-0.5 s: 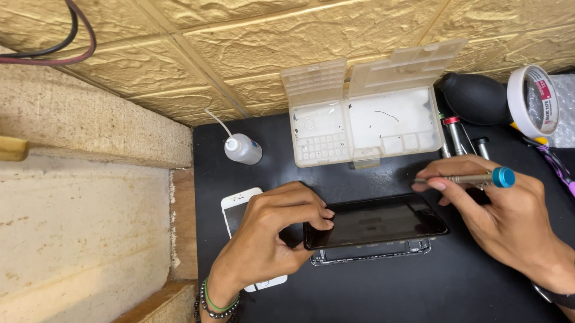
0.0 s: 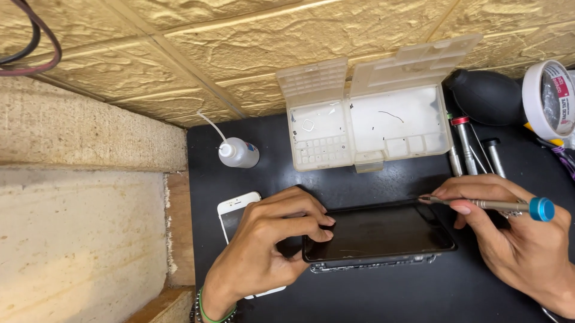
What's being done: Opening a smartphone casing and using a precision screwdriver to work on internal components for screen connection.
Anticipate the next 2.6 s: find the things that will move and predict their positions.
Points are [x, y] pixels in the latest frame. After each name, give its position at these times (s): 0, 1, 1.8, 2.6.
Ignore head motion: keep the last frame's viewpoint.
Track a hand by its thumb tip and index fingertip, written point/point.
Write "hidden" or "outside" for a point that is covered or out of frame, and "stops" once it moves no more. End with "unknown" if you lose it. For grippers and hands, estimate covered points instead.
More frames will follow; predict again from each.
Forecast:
black smartphone with opened screen: [378, 234] [375, 250] stops
precision screwdriver with blue cap: [490, 205] [483, 184] [502, 193] [505, 183]
right hand: [459, 199]/[444, 196] [457, 177]/[450, 204] [487, 188]/[465, 186] [483, 187]/[464, 180]

